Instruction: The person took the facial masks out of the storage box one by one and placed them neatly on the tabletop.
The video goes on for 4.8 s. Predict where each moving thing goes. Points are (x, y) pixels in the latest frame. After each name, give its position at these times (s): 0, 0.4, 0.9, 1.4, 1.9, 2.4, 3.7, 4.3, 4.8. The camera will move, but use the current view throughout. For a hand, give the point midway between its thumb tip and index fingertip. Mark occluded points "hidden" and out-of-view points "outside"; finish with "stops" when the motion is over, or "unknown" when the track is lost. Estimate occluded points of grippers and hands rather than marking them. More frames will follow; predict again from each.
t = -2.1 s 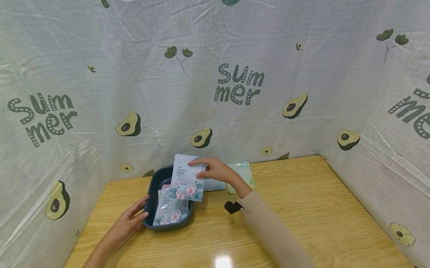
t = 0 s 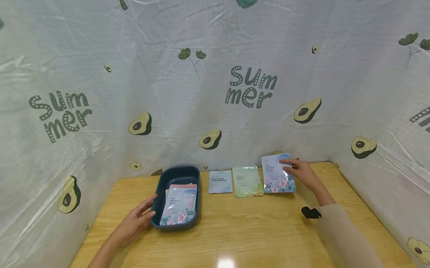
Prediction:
right hand: (279, 165) (274, 168) (276, 171) (269, 158) (243, 155) (228, 161) (175, 182) (170, 184) (172, 187)

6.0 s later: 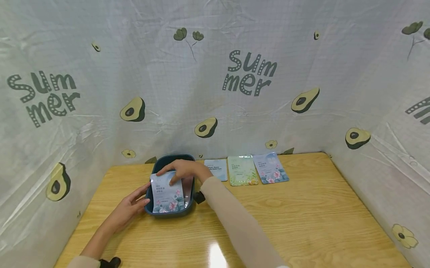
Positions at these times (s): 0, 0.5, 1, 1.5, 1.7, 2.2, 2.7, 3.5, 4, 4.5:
blue floral facial mask packet: (167, 192) (169, 190) (172, 184) (180, 175) (182, 173) (202, 168) (234, 174) (263, 177) (282, 174) (300, 170)
right hand: (160, 180) (164, 177) (168, 171) (178, 164) (180, 162) (203, 157) (236, 162) (270, 174) (289, 171) (303, 167)

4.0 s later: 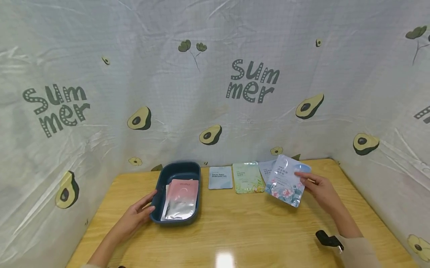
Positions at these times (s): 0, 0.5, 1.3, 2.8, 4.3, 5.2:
blue floral facial mask packet: (288, 180) (306, 176) (319, 177) (300, 170) (302, 173) (304, 172)
right hand: (295, 177) (310, 173) (323, 173) (303, 168) (298, 164) (231, 148)

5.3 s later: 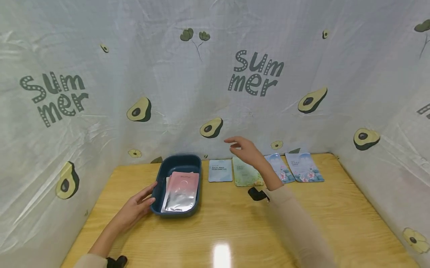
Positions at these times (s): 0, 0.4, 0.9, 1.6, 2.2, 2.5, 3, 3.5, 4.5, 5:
pink and silver facial mask packet: (182, 191) (182, 191) (182, 191) (182, 191) (181, 192) (179, 191) (177, 189) (176, 187) (176, 179) (185, 174)
right hand: (224, 145) (205, 149) (193, 155) (169, 168) (172, 177) (171, 177) (175, 172) (170, 181) (170, 171) (181, 165)

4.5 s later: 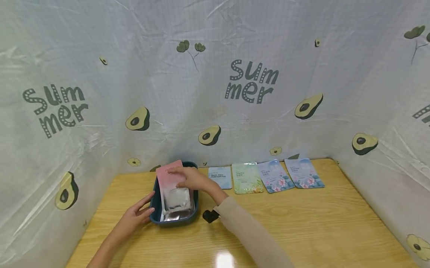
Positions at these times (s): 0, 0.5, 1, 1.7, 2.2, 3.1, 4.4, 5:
pink and silver facial mask packet: (173, 187) (182, 181) (196, 178) (220, 179) (234, 187) (258, 201) (323, 208) (322, 208)
right hand: (168, 179) (178, 173) (194, 170) (220, 171) (232, 179) (257, 193) (318, 200) (319, 203)

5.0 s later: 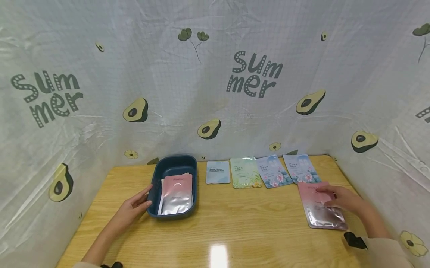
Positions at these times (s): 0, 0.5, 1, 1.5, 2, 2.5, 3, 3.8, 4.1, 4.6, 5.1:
pink and silver facial mask packet: (177, 194) (177, 194) (177, 194) (177, 194) (177, 194) (177, 194) (177, 194) (176, 195) (176, 193) (177, 192) (171, 187)
right hand: (316, 199) (318, 194) (277, 176) (236, 170) (202, 161) (177, 161) (163, 176) (167, 183) (168, 183) (172, 179) (168, 175)

